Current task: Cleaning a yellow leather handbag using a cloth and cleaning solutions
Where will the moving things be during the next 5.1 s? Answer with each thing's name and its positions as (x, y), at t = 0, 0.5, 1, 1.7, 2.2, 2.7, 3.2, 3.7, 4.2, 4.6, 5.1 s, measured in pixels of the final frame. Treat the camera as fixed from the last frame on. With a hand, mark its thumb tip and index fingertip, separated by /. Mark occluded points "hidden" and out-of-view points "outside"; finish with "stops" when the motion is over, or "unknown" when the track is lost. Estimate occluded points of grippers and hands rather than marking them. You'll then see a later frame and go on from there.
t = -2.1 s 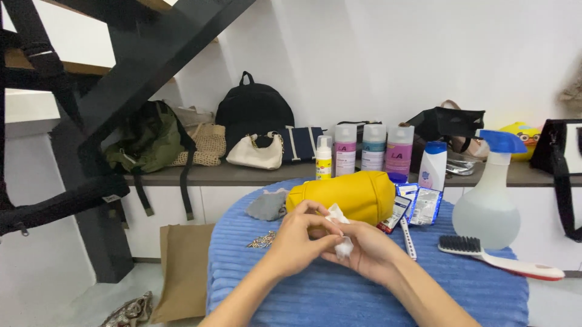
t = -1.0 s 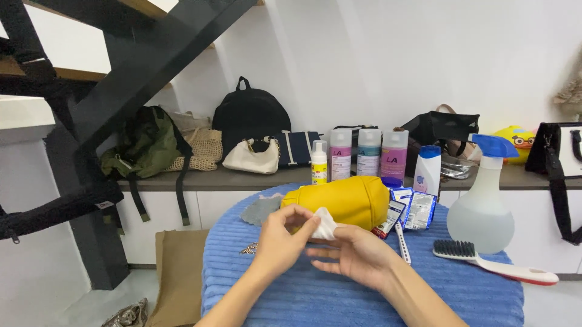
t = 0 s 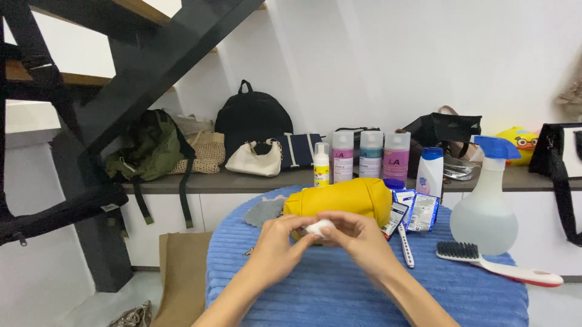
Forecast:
white wipe: (318, 228) (321, 229) (322, 232) (325, 223) (389, 195) (372, 192) (327, 223) (346, 255) (349, 246) (388, 203) (411, 227)
yellow leather handbag: (341, 201) (341, 201) (341, 201) (341, 201) (341, 220) (344, 231) (352, 234) (347, 235) (345, 234) (353, 237) (350, 236)
left hand: (314, 239)/(317, 224) (315, 241)/(311, 215) (310, 228)/(310, 225) (292, 206)/(292, 189) (314, 212)/(295, 189) (315, 200)/(322, 215) (310, 206)/(317, 213) (309, 208)/(314, 213) (306, 209)/(308, 211) (305, 213)/(313, 218) (306, 206)/(313, 214)
right hand: (323, 231)/(317, 215) (327, 229)/(320, 225) (324, 231)/(319, 229) (328, 227)/(325, 219) (396, 199)/(400, 193) (376, 206)/(380, 194) (335, 242)/(330, 238) (363, 263)/(356, 264) (374, 248)/(357, 245) (401, 208)/(390, 202) (436, 234)/(420, 226)

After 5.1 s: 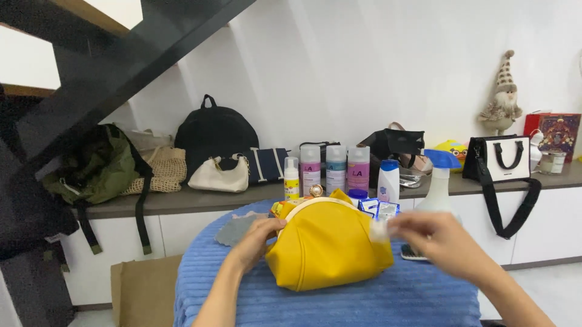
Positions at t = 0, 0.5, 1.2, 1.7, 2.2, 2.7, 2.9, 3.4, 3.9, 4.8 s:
white wipe: (379, 230) (350, 300) (384, 221) (382, 225) (382, 225) (345, 200) (373, 249) (405, 259) (409, 241) (346, 222)
yellow leather handbag: (327, 243) (330, 243) (341, 249) (346, 260) (346, 263) (347, 262) (347, 261) (350, 261) (348, 259) (355, 262)
left hand: (283, 218)/(288, 226) (290, 222)/(292, 232) (284, 247)/(291, 241) (290, 247)/(301, 244) (287, 223)/(300, 236) (302, 255)/(307, 225) (303, 255)/(308, 226) (304, 257)/(311, 235) (302, 258)/(311, 236) (299, 258)/(310, 239)
right hand: (401, 234)/(387, 227) (360, 299)/(350, 298) (392, 225)/(391, 222) (390, 231)/(387, 224) (390, 230)/(387, 224) (356, 211)/(351, 199) (388, 252)/(376, 249) (417, 264)/(408, 258) (422, 241)/(414, 250) (355, 204)/(350, 218)

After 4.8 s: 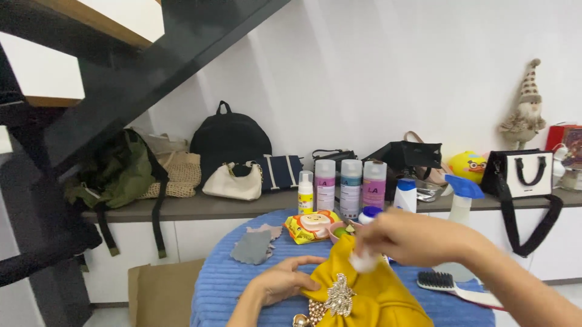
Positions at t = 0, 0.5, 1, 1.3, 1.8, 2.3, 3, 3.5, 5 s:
white wipe: (364, 261) (333, 275) (345, 314) (334, 326) (334, 242) (364, 209) (405, 254) (399, 249) (377, 255)
yellow leather handbag: (368, 291) (373, 305) (376, 301) (361, 292) (365, 302) (341, 283) (365, 308) (373, 312) (380, 324)
left hand: (313, 286)/(324, 263) (309, 284)/(325, 265) (316, 282)/(327, 266) (321, 279)/(326, 262) (329, 268)/(316, 209) (343, 246)/(348, 192) (383, 274)/(361, 259) (380, 244)/(366, 243) (407, 295)/(370, 242)
right hand: (373, 244)/(367, 256) (358, 273)/(337, 274) (359, 297)/(345, 314) (354, 311)/outside (356, 244)/(337, 240) (375, 218)/(367, 204) (417, 261)/(402, 253) (417, 266)/(408, 252) (402, 259)/(384, 257)

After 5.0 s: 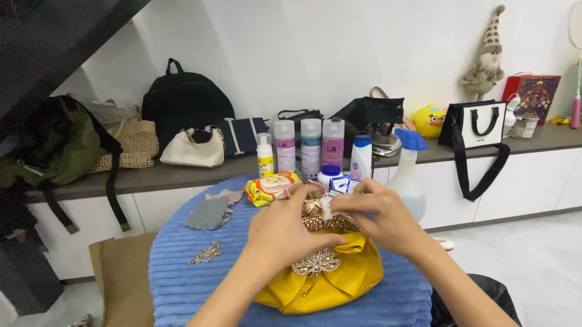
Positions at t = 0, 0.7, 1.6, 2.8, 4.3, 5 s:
white wipe: (326, 206) (288, 223) (299, 193) (279, 188) outside outside
yellow leather handbag: (323, 268) (322, 262) (329, 252) (314, 244) (314, 244) hidden
left hand: (346, 240)/(318, 194) (287, 262)/(296, 255) (291, 275)/(302, 261) (274, 195)/(279, 182) outside outside
right hand: (350, 208)/(332, 208) (312, 227)/(295, 225) (328, 185)/(312, 197) (310, 212)/(303, 206) outside/(110, 326) outside

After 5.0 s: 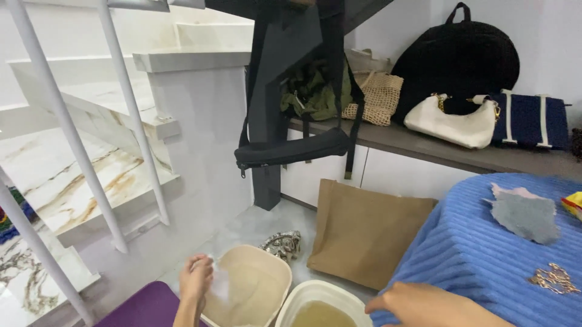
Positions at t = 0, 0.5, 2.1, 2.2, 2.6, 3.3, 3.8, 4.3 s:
white wipe: (218, 282) (245, 284) hidden hidden (243, 289) (173, 264) (221, 284) (211, 319)
left hand: (207, 262)/(205, 257) (236, 265)/(241, 257) (229, 272)/(229, 270) (230, 272)/(228, 273) (239, 259)/(239, 268) (200, 272)/(196, 273) (215, 268)/(211, 286) (196, 323)/(190, 304)
right hand: outside/(369, 319) (383, 319)/(364, 313) (375, 265)/(368, 257) (375, 267)/(367, 260) (371, 281)/(363, 275) (373, 283)/(365, 276) stops

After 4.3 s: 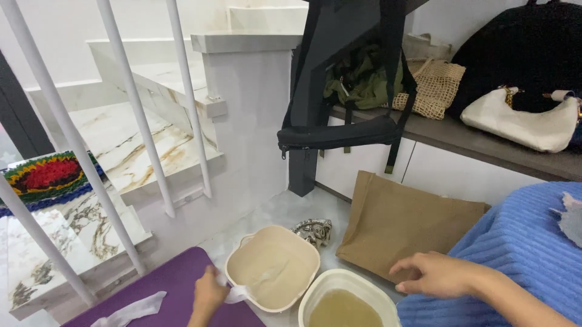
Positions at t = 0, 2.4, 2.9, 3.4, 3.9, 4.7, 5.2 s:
white wipe: (236, 292) (248, 290) (245, 293) hidden hidden hidden hidden
grey polishing cloth: (572, 223) (572, 223) (572, 223) (572, 223) (572, 223) (503, 198) (381, 155)
left hand: (222, 293)/(218, 275) (263, 309)/(264, 302) (275, 298)/(273, 295) unknown
right hand: (406, 288)/(396, 276) (406, 294)/(399, 283) (406, 289)/(395, 274) (410, 285)/(398, 271) outside/(555, 229) outside outside

